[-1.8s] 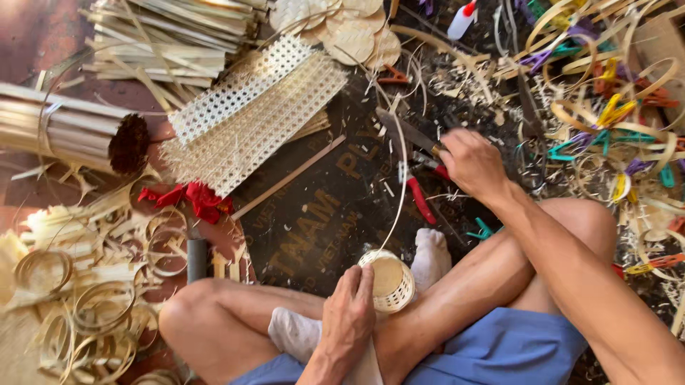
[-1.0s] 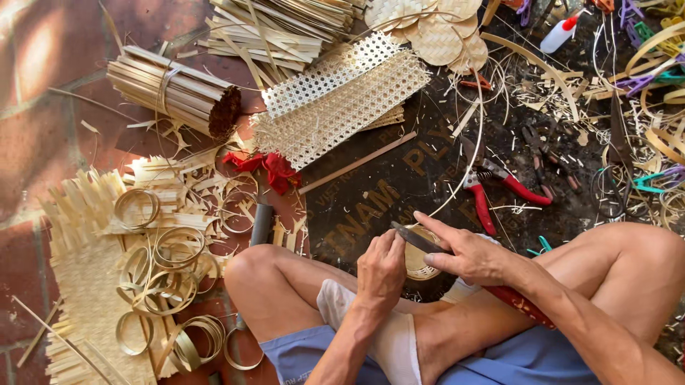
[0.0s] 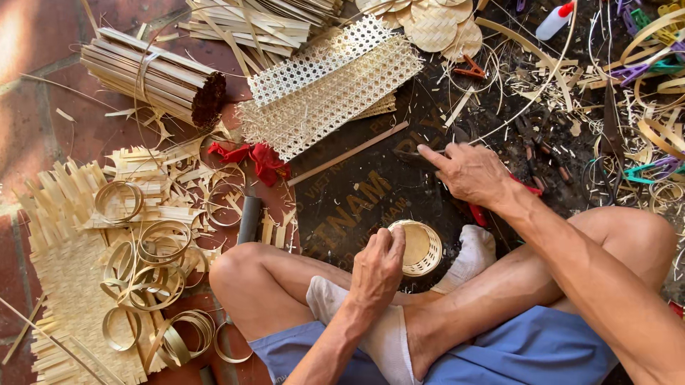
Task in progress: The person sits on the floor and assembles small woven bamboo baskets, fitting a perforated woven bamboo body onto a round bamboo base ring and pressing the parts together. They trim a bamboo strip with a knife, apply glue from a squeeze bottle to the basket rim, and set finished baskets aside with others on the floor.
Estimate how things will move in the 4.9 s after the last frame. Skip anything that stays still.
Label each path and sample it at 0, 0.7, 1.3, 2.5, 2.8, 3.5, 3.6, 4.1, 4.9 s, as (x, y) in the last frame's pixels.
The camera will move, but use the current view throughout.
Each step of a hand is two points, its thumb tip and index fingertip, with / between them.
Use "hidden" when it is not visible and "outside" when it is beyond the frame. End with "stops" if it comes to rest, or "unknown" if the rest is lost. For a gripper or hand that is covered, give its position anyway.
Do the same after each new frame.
left hand: (391, 250)/(398, 225) (395, 254)/(399, 231) (400, 259)/(383, 232) (398, 248)/(392, 242) (400, 226)/(394, 208) (403, 228)/(403, 225) (406, 225)/(403, 225) (406, 229)/(403, 229) (399, 256)/(397, 228)
right hand: (437, 174)/(422, 147) (404, 228)/(405, 224) (428, 255)/(433, 250) (434, 212)/(430, 205) (430, 230)/(433, 218) (428, 228)/(433, 223) (427, 228)/(432, 221) (425, 234)/(433, 229) (444, 253)/(447, 238)

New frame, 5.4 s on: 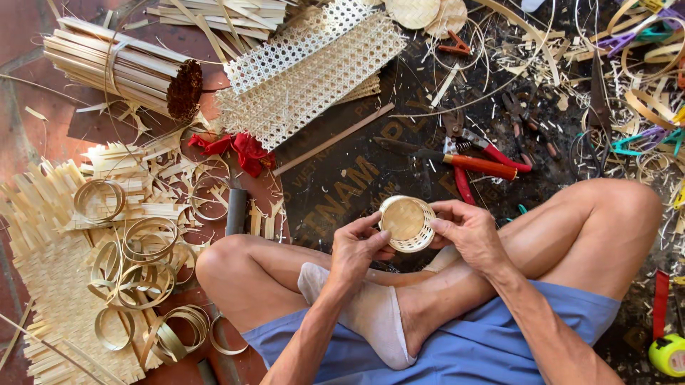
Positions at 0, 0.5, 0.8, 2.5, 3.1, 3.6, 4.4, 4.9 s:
small woven bamboo basket: (407, 224) (406, 223) (410, 224) (412, 224) (411, 312) (408, 315) (401, 318) (409, 314)
glue squeeze bottle with red cap: (533, 4) (533, 4) (533, 4) (545, 86) (493, 257) (501, 261) (509, 265) (515, 259)
left hand: (387, 232)/(383, 213) (387, 231)/(383, 210) (394, 263)/(375, 208) (418, 271)/(379, 188) (414, 369)/(392, 265) (403, 375)/(392, 270) (402, 361)/(379, 270) (407, 361)/(382, 272)
right hand: (432, 222)/(427, 210) (426, 225)/(424, 209) (442, 224)/(435, 208) (531, 112)/(549, 78) (496, 283)/(461, 233) (507, 282)/(468, 231) (497, 300)/(448, 245) (498, 280)/(467, 222)

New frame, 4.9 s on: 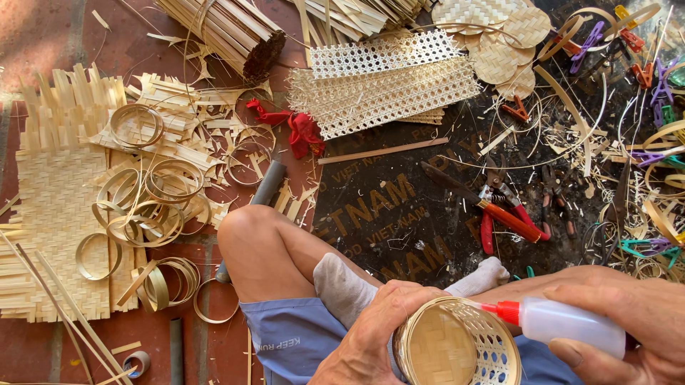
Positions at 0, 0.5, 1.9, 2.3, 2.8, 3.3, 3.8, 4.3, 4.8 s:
small woven bamboo basket: (458, 344) (425, 327) (424, 314) (442, 310) (452, 317) (464, 343) (466, 371) (467, 347) (464, 341)
glue squeeze bottle with red cap: (562, 324) (602, 358) (569, 380) (556, 384) outside (536, 369) (466, 345) (493, 353) (485, 361)
left hand: outside/(439, 298) (433, 350)/(390, 279) (429, 319)/(385, 273) (450, 330)/(412, 263) (456, 353)/(418, 267) (460, 371)/(440, 286) outside/(456, 310) (462, 380)/(443, 299) (462, 366)/(444, 317)
right hand: (552, 338)/(539, 278) (594, 371)/(570, 316) outside/(564, 343) outside/(541, 355) outside/(532, 359) (528, 382)/(511, 336) outside/(492, 348) (509, 376)/(506, 341) (524, 380)/(511, 352)

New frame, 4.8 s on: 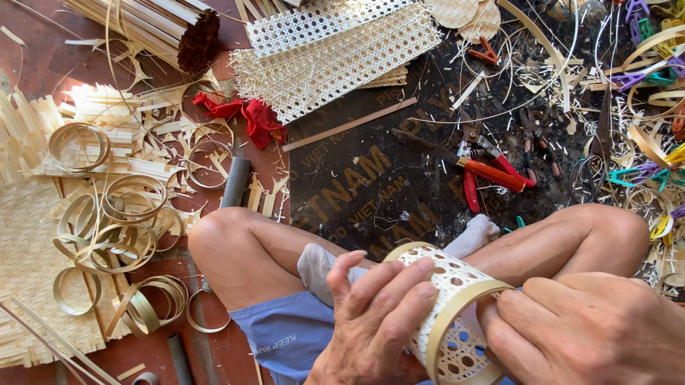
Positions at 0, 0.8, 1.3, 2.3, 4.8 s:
small woven bamboo basket: (449, 310) (415, 289) (384, 227) (348, 248) hidden
glue squeeze bottle with red cap: (477, 323) (413, 319) (448, 302) (461, 272) (618, 31)
left hand: (453, 334)/(424, 289) (431, 304)/(374, 253) (319, 245)/(412, 216) (309, 281)/(347, 220) unknown
right hand: (519, 335)/(502, 310) (473, 349)/(453, 312) (448, 321)/(448, 274) (455, 270)/(467, 244) (615, 12)/outside

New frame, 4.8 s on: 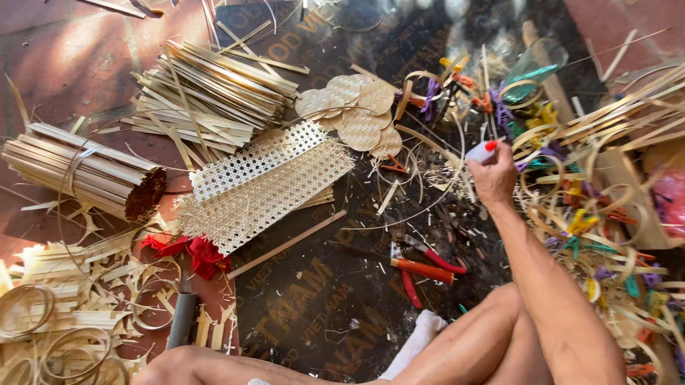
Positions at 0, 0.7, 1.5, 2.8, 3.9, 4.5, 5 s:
long thin bamboo strip: (433, 203) (527, 308) (530, 308) hidden hidden hidden hidden
glue squeeze bottle with red cap: (482, 152) (450, 149) stops
perforated woven bamboo sheet: (273, 198) (263, 206) (257, 206) (249, 239) (228, 206) (382, 196) (409, 223)
large dark metal scissors: hidden hidden hidden hidden hidden (590, 283) (619, 319)
right hand: (468, 145)/(487, 133) (460, 205)/(459, 200) (475, 209)/(477, 215) (331, 261)/(337, 263) (495, 275)/(500, 267) (557, 312)/(544, 270) (583, 338)/(599, 301)

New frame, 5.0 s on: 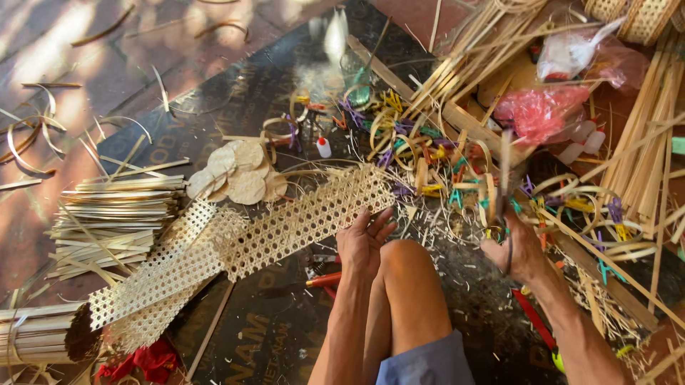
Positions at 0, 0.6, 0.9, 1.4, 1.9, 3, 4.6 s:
perforated woven bamboo sheet: (307, 220) (352, 216) (348, 223) (325, 235) (336, 250) (382, 292) outside
large dark metal scissors: (503, 209) (495, 240) (535, 219) (450, 332) (466, 322) (513, 339) hidden
bamboo ring with green clip: hidden (461, 285) (462, 295) (479, 307) (479, 307) hidden hidden
left hand: (364, 210)/(371, 210) (415, 209)/(422, 227) (411, 212)/(421, 223) (385, 233)/(396, 234) (411, 257)/(423, 257) (472, 315)/(481, 313) outside
right hand: (483, 238)/(485, 204) (484, 279)/(473, 233) (515, 241)/(537, 210) (453, 348)/(466, 305) (450, 358)/(452, 309) (491, 370)/(490, 336) outside

